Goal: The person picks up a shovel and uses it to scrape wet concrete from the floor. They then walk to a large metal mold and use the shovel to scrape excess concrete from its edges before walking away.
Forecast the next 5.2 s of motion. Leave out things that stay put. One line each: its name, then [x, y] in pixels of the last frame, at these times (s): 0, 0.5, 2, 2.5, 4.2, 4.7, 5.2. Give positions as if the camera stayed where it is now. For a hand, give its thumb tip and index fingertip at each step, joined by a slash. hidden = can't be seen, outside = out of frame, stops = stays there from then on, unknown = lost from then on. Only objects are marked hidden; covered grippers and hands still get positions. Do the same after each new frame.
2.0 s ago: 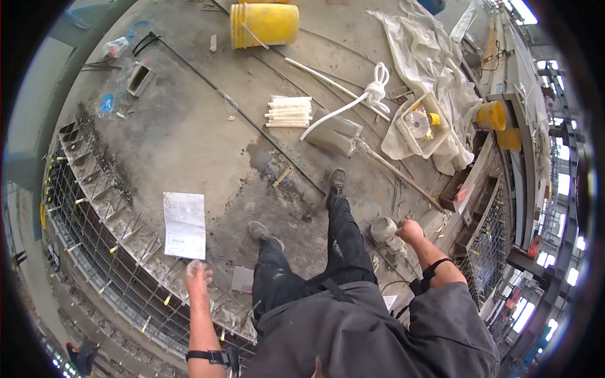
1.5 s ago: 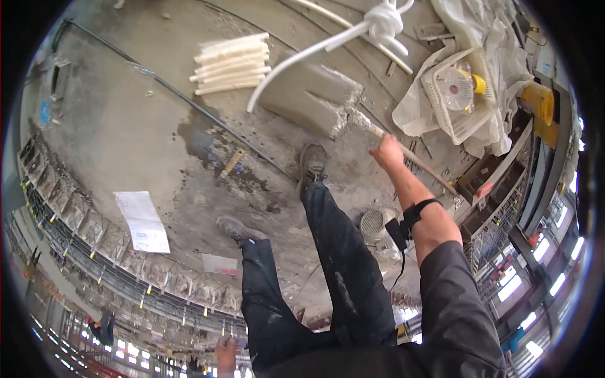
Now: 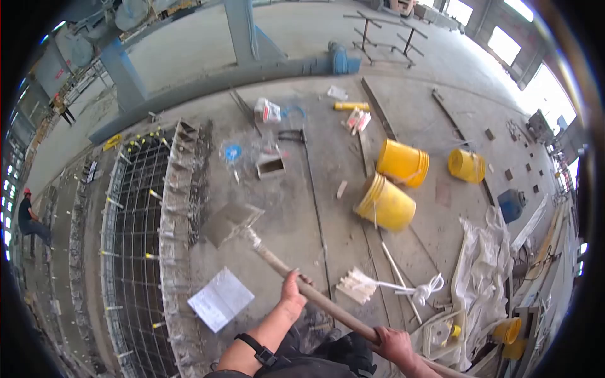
long wooden-handled shovel: [293, 276] [232, 220] [297, 22] [300, 16] hidden [224, 21] [204, 24]
left hand: [298, 270]/[300, 275] [221, 228]/[224, 231] [281, 41]/[284, 44] [300, 9]/[301, 12] unknown
right hand: [374, 347]/[380, 338] [465, 229]/[464, 217] [408, 28]/[406, 25] [410, 36]/[414, 40] unknown

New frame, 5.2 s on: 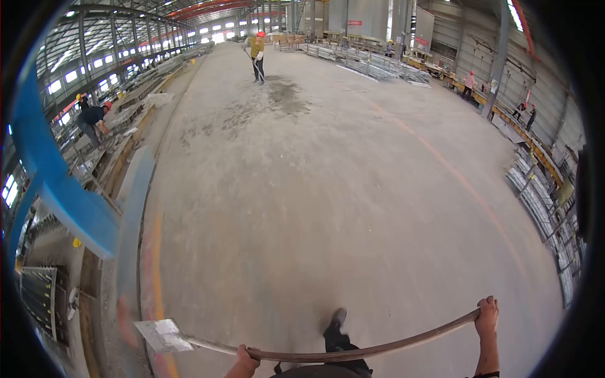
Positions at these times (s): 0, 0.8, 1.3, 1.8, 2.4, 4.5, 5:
long wooden-handled shovel: [269, 356] [295, 161] hidden hidden [296, 72] [287, 79] [279, 74]
left hand: [242, 344]/[247, 349] [280, 182]/[282, 184] unknown
right hand: [482, 312]/[481, 308] [411, 128]/[408, 125] unknown

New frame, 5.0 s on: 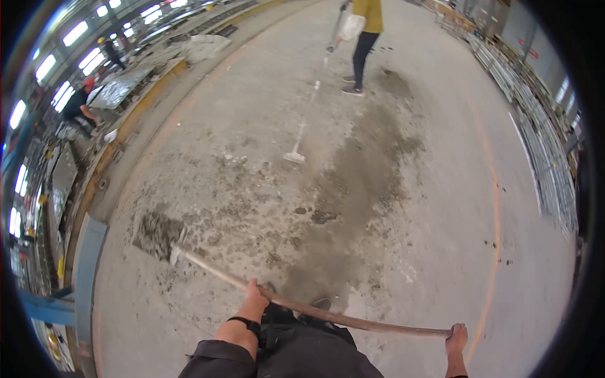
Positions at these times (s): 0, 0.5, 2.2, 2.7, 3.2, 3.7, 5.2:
long wooden-handled shovel: [260, 291] [197, 343] hidden hidden [63, 335] [68, 350] [55, 332]
left hand: [255, 280]/[259, 284] [203, 337]/[208, 337] unknown
right hand: [455, 335]/[455, 331] [338, 247]/[333, 243] unknown

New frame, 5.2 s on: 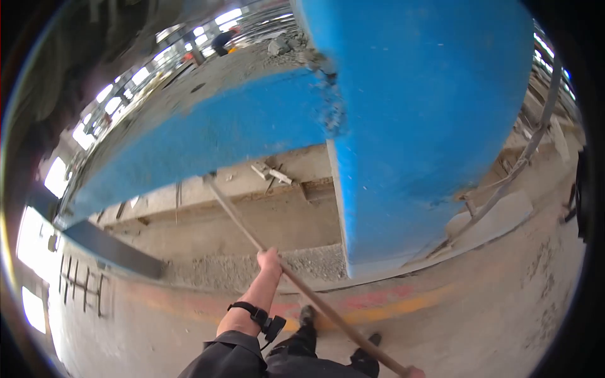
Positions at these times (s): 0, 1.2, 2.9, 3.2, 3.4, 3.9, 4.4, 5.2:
long wooden-handled shovel: [269, 257] outside hidden outside outside hidden hidden hidden
left hand: [280, 252]/[278, 251] [312, 356]/[313, 357] unknown
right hand: [399, 374]/[405, 369] outside unknown

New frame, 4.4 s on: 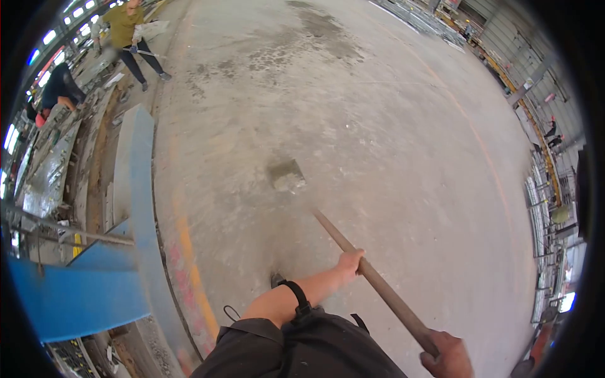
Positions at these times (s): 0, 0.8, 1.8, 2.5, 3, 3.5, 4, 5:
long wooden-handled shovel: [345, 246] [332, 89] [317, 24] [370, 62] [359, 41] [391, 53] [401, 48] [406, 35]
left hand: [360, 249]/[361, 253] [344, 111]/[348, 118] [319, 44]/[326, 50] [382, 80]/[383, 83] [368, 54]/[368, 57] [398, 68]/[398, 71] [401, 64]/[401, 66] [406, 44]/[406, 46]
right hand: [429, 355]/[429, 334] [349, 116]/[346, 115] [334, 39]/[333, 39] [430, 60]/[429, 60] [387, 48]/[386, 47] [438, 44]/[440, 47] [436, 49]/[437, 51] [429, 39]/[428, 39]

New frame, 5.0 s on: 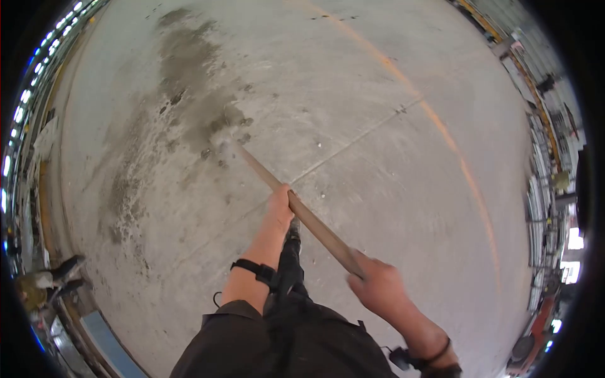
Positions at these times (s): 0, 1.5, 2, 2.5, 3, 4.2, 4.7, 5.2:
long wooden-handled shovel: [276, 186] [360, 67] [298, 10] outside outside outside outside outside
left hand: [292, 191]/[293, 192] [364, 91]/[366, 95] [311, 24]/[312, 26] [297, 3]/[299, 5] outside outside outside outside
right hand: [357, 283]/[360, 257] [470, 91]/[459, 83] [358, 10]/[351, 11] outside outside outside outside outside

